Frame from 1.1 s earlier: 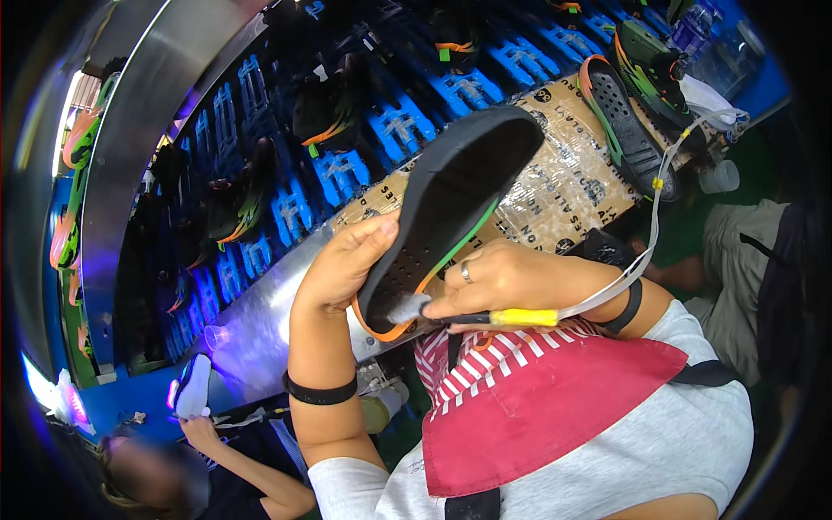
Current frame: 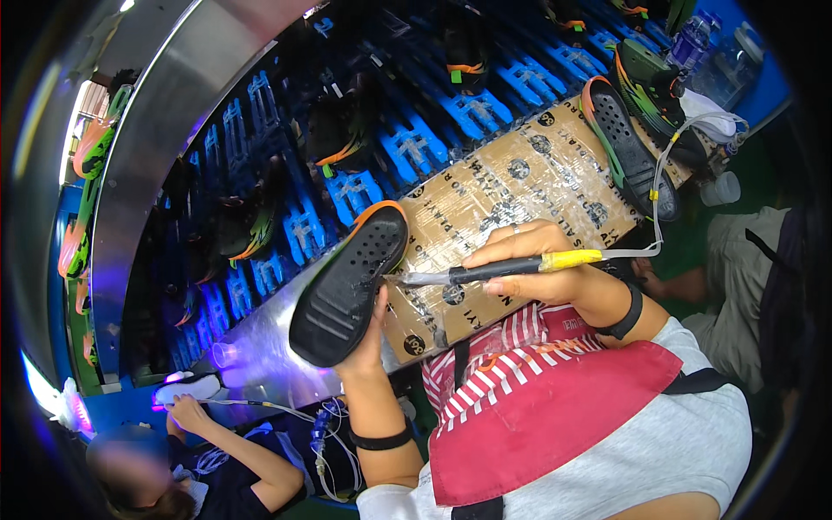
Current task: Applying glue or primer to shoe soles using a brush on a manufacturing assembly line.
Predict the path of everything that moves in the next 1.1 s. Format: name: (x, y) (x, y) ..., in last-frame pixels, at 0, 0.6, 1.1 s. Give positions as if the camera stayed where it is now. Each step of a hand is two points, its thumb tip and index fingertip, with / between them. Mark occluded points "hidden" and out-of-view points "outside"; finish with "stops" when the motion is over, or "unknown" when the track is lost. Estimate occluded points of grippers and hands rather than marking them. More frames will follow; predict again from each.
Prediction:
black shoe sole with orange and green rim: (348, 286) (408, 290) (394, 284)
black and yellow glue brush with feed tube: (504, 268) (508, 233) (423, 248)
left hand: (319, 309)/(330, 276) (364, 324)/(411, 286) (367, 335)/(406, 290)
right hand: (488, 293)/(469, 265) (479, 246)/(468, 229) (406, 239)/(411, 214)

